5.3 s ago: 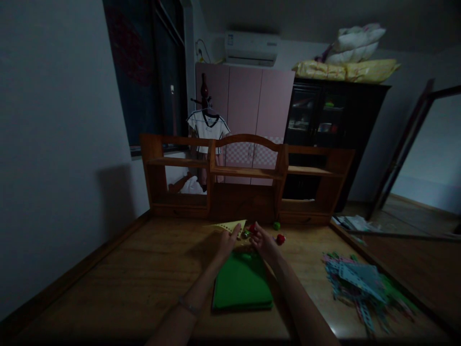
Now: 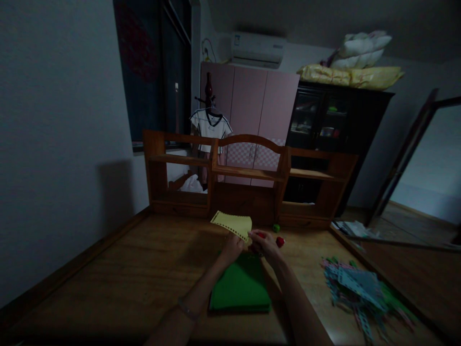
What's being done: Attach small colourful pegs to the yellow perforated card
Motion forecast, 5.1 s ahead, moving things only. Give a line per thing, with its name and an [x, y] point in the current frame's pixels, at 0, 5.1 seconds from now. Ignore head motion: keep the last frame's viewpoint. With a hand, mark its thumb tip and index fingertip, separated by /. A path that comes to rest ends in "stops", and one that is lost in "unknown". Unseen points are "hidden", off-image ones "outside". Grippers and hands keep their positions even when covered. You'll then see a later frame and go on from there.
small red craft punch: [261, 235] [252, 232]

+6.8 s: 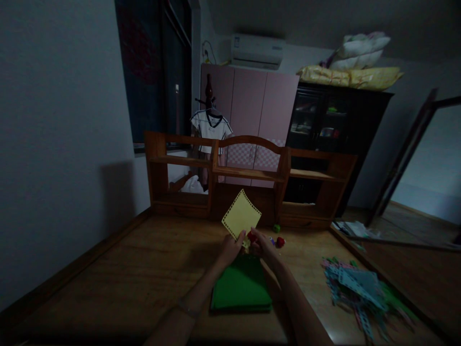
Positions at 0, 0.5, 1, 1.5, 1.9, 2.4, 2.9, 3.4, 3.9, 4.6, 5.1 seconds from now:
yellow perforated card: [241, 215] [242, 215] [242, 213] [244, 216] [245, 215] [236, 218] [241, 214] [238, 214] [235, 214] [245, 229] [246, 228]
left hand: [244, 232]/[248, 232] [245, 232]/[247, 235] [244, 231]/[247, 235] [245, 232]/[248, 236] [245, 233]/[249, 234] [245, 232]/[246, 227] [241, 229]/[244, 229] [239, 228]/[240, 226] [240, 227]/[242, 227] [238, 227]/[236, 222] [246, 236]/[247, 234]
right hand: [254, 230]/[253, 241] [252, 232]/[250, 239] [251, 233]/[248, 239] [250, 233]/[246, 236] [250, 233]/[247, 235] [251, 234]/[247, 234] [250, 232]/[246, 237] [261, 224]/[254, 229] [252, 233]/[250, 234] stops

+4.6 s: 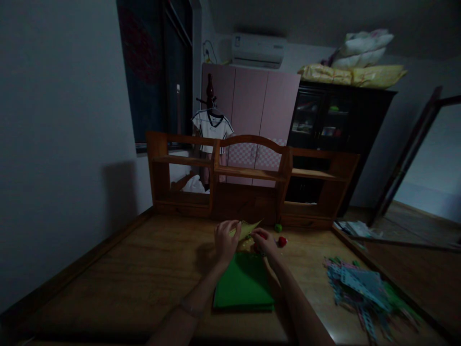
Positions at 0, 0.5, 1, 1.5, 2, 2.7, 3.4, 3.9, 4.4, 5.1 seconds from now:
yellow perforated card: [246, 229] [248, 228] [249, 228] [248, 226] [250, 228] [245, 217] [246, 219] [234, 218] [232, 216] [230, 216]
small red craft punch: [262, 235] [261, 236] [260, 237] [263, 234] [266, 235] hidden hidden [279, 230] [277, 236] hidden
left hand: [240, 226]/[238, 221] [247, 235]/[249, 234] [245, 233]/[247, 234] [241, 229]/[243, 228] [256, 239]/[256, 228] [238, 225]/[241, 226] [250, 236]/[249, 233] [238, 226]/[244, 240] [242, 228]/[245, 243] [239, 227]/[243, 245]
right hand: [253, 234]/[253, 235] [251, 235]/[250, 236] [250, 237]/[250, 237] [256, 232]/[256, 234] [261, 228]/[261, 236] [260, 229]/[263, 237] [260, 228]/[259, 233] [273, 225]/[278, 224] [273, 233]/[275, 232] [252, 242]/[257, 237]

